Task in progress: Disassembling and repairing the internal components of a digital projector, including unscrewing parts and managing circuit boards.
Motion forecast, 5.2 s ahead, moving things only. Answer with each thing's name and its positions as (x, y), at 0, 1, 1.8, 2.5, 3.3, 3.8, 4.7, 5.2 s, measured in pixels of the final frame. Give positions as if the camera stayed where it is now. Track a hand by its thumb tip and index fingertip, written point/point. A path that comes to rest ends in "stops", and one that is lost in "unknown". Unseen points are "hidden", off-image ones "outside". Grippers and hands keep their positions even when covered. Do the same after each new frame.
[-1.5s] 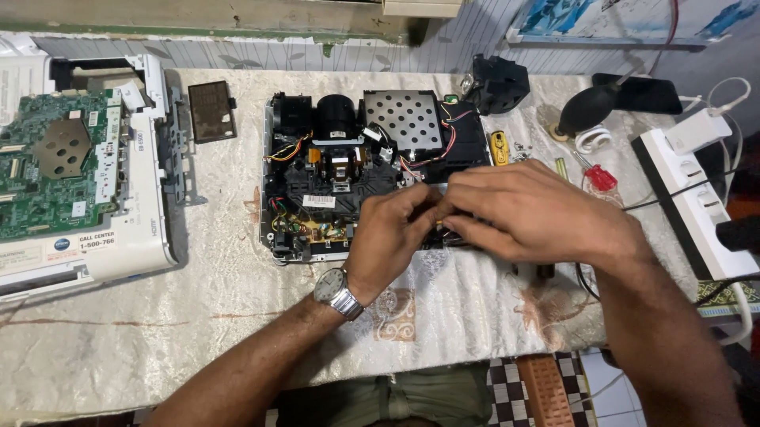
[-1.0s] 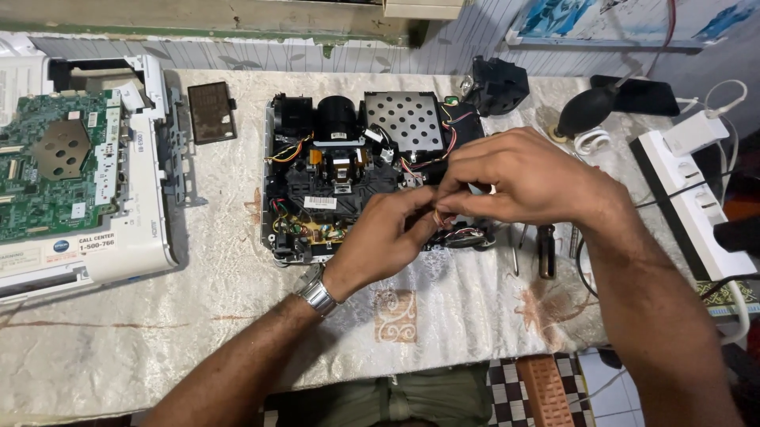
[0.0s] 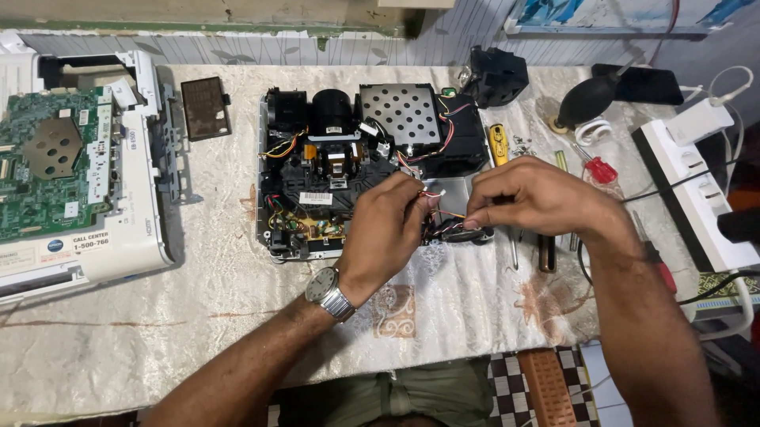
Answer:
red and orange wires with white connectors: (442, 211) (430, 210) (429, 193) (441, 200) (434, 178) (429, 180) (427, 187) (427, 187)
left hand: (430, 196)/(430, 207) (425, 198)/(425, 164) (440, 222)/(433, 214) (423, 194)/(427, 195) (427, 188)/(425, 182) (419, 178)/(427, 179) (245, 110)/(232, 90) (230, 116)/(248, 103)
right hand: (472, 222)/(472, 228) (446, 211)/(439, 205) (424, 174)/(426, 168) (460, 194)/(464, 198) (453, 181)/(435, 163) (444, 201)/(430, 168) (472, 139)/(478, 104) (468, 140)/(479, 103)

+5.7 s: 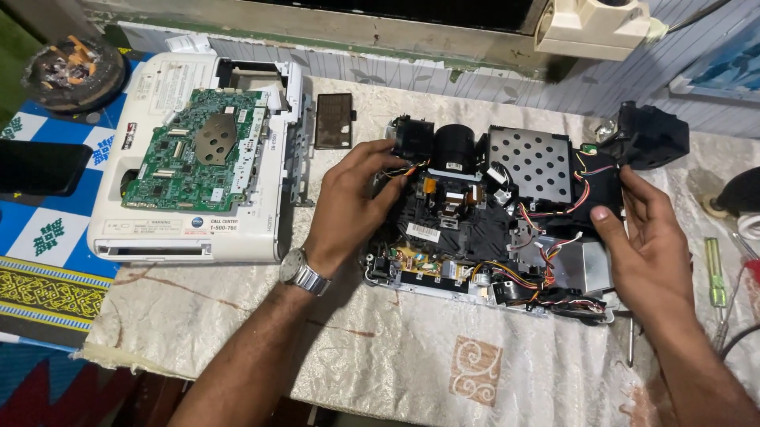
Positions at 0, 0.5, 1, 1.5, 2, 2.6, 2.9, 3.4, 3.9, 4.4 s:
left hand: (405, 179)/(405, 162) (396, 163)/(398, 152) (387, 157)/(391, 146) (385, 157)/(390, 145) (379, 174)/(395, 144) (376, 171)/(389, 145) (377, 185)/(391, 146) (348, 150)/(355, 115) (274, 147)/(189, 109) (274, 158)/(178, 113)

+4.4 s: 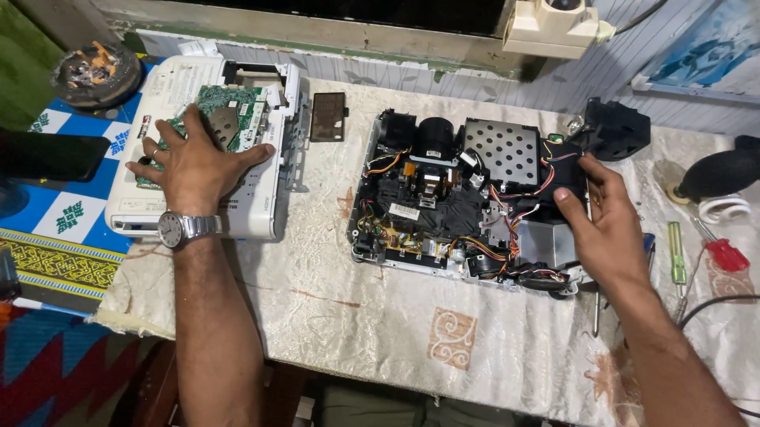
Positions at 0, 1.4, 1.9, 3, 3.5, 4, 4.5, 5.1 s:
green circuit board: (214, 130) (218, 130) (225, 125) (538, 189) (536, 166) (506, 153) (478, 135) (475, 138)
left hand: (272, 147)/(188, 106) (262, 150)/(164, 79) (261, 145)/(166, 71) (515, 260)/(564, 132) (472, 211)/(490, 143) (417, 162)/(455, 149) (393, 149)/(426, 135) (402, 164)/(421, 133)
right hand: (561, 193)/(585, 158) (560, 194)/(582, 159) (560, 193)/(585, 157) (598, 232)/(606, 174) (612, 214)/(590, 176) (581, 197)/(610, 154) (591, 184)/(603, 161) (634, 200)/(596, 166)

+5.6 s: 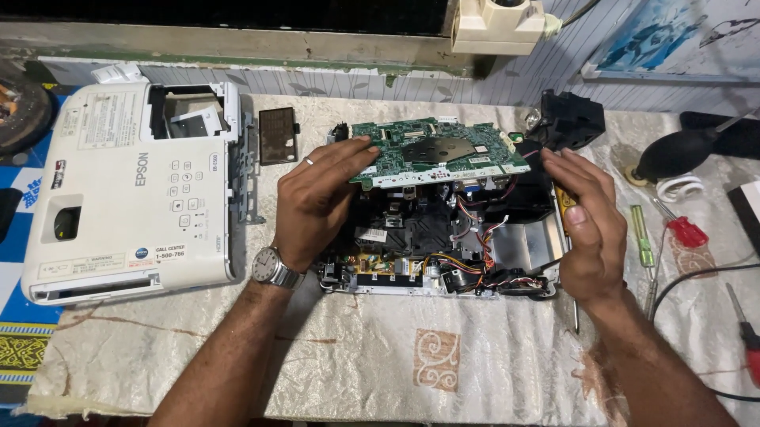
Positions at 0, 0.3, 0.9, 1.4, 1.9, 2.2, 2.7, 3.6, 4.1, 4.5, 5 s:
green circuit board: (427, 151) (420, 137) (450, 165) (460, 117) (453, 133) (458, 133) (461, 136) (456, 142) (449, 151) (447, 155) (458, 160)
perforated metal port bracket: (251, 165) (251, 165) (251, 165) (239, 133) (248, 145) (248, 142) (250, 141) (339, 94) (427, 184) (432, 186) (439, 183)
left hand: (361, 181)/(372, 150) (337, 171)/(360, 141) (369, 177)/(390, 160) (294, 171)/(273, 146) (288, 186)/(279, 186) (278, 179)/(275, 186) (288, 176)/(279, 183) (301, 132)/(280, 107) (421, 204)/(430, 208) (435, 206)/(442, 215) (427, 198)/(433, 209)
right hand: (575, 209)/(547, 167) (579, 197)/(558, 161) (549, 200)/(516, 145) (558, 174)/(510, 121) (545, 179)/(502, 134) (543, 180)/(506, 137) (542, 177)/(506, 139) (530, 170)/(500, 146) (511, 192)/(487, 166) (520, 181)/(483, 162) (511, 185)/(488, 168)

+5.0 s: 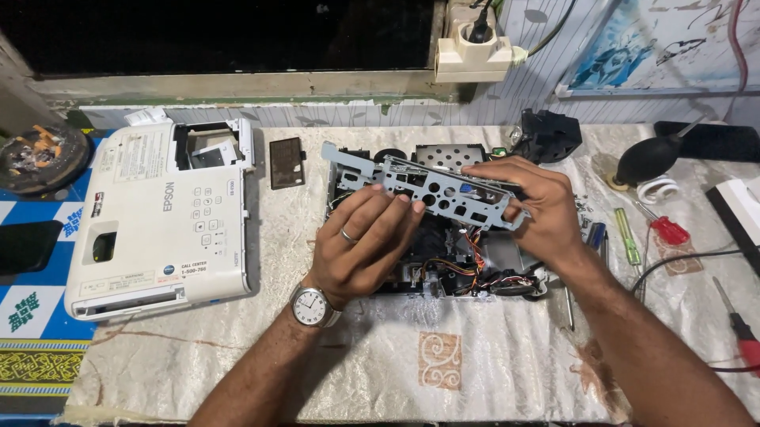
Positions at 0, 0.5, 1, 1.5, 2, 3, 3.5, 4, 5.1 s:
green circuit board: (444, 173) (439, 174) (429, 168) (449, 160) (469, 153) (461, 163) (461, 159) (466, 153) (468, 152)
perforated metal port bracket: (425, 191) (432, 193) (409, 180) (476, 180) (474, 194) (455, 196) (456, 195) (466, 183) (477, 183)
left hand: (415, 205)/(421, 213) (398, 205)/(416, 197) (398, 203)/(393, 175) (466, 177)/(482, 156) (433, 185)/(493, 171) (434, 176)/(469, 170) (433, 175)/(465, 167) (459, 169)/(455, 152) (445, 174)/(484, 140)
right hand: (491, 192)/(470, 178) (497, 230)/(469, 183) (482, 190)/(469, 174) (509, 177)/(489, 166) (508, 182)/(485, 165) (495, 187)/(504, 157) (501, 191)/(498, 166) (502, 185)/(506, 161) (507, 175)/(510, 158)

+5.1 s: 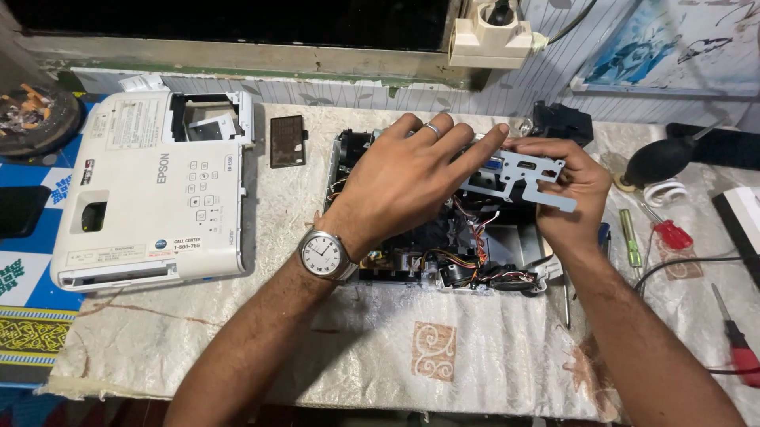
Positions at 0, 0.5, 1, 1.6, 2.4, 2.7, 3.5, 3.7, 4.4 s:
green circuit board: (477, 140) (448, 135) (449, 136) (450, 137) (467, 140) (465, 141) (469, 140) stops
left hand: (452, 162)/(496, 128) (450, 154)/(492, 125) (455, 147)/(493, 124) (456, 144)/(487, 124) stops

